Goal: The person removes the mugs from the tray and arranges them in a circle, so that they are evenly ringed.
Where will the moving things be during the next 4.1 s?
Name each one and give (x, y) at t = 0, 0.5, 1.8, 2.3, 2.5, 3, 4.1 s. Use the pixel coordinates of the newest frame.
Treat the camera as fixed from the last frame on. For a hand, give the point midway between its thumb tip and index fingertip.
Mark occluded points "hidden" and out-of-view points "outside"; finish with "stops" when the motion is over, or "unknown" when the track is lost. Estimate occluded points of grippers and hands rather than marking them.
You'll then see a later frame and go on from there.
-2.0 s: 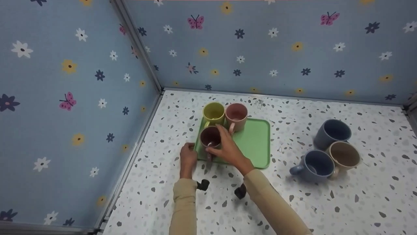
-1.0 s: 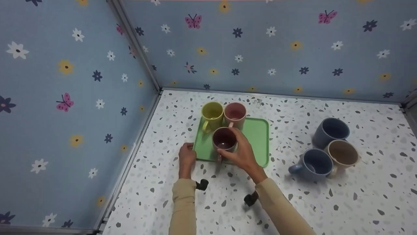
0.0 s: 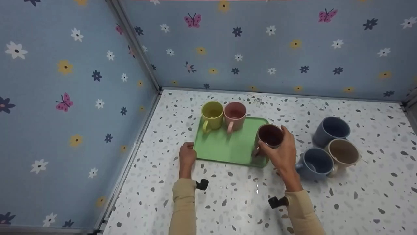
dark maroon mug: (269, 138) (281, 140) (287, 143) (289, 144) stops
right hand: (267, 131) (279, 132) (285, 138) (287, 140) (287, 140) (286, 139) (264, 113)

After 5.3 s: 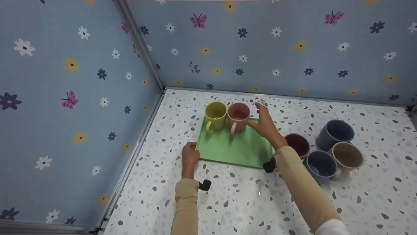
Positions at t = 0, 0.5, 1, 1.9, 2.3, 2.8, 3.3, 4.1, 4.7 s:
pink mug: (238, 115) (238, 115) (238, 115) (238, 116) (242, 117) (254, 114) (273, 113) (285, 117) (289, 123)
right hand: (245, 109) (240, 109) (236, 109) (235, 108) (238, 108) (252, 105) (269, 104) (284, 110) (288, 114)

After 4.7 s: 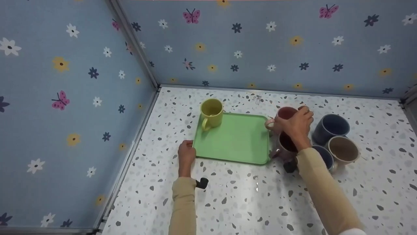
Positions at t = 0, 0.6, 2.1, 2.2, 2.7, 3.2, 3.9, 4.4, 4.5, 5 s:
right hand: (284, 110) (286, 112) (255, 101) (251, 100) (237, 98) (228, 100) (218, 104) (215, 104) stops

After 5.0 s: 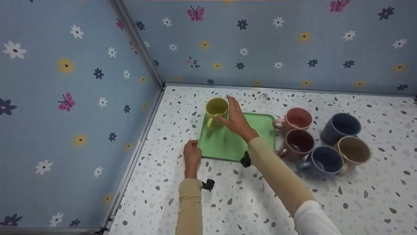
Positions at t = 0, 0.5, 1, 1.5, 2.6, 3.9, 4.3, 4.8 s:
yellow mug: (217, 110) (217, 110) (217, 110) (216, 110) (219, 111) (233, 116) (242, 110) (262, 97)
right hand: (218, 103) (216, 104) (216, 104) (214, 105) (215, 104) (228, 111) (237, 104) (258, 93)

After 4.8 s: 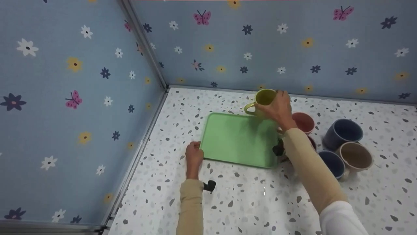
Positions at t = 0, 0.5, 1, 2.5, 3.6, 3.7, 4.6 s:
yellow mug: (265, 101) (289, 96) (307, 99) (317, 112) (318, 114) stops
right hand: (261, 96) (286, 89) (304, 93) (313, 107) (326, 104) (326, 104) (328, 110)

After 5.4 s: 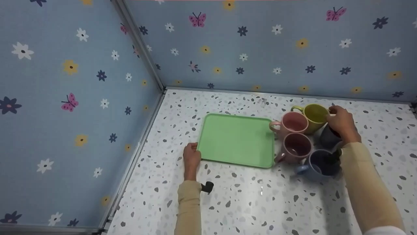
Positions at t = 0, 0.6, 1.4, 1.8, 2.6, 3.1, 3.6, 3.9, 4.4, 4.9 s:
right hand: (323, 108) (309, 106) (281, 114) (281, 116) (282, 113) (304, 104) (315, 107) (319, 107) (321, 109) (325, 109)

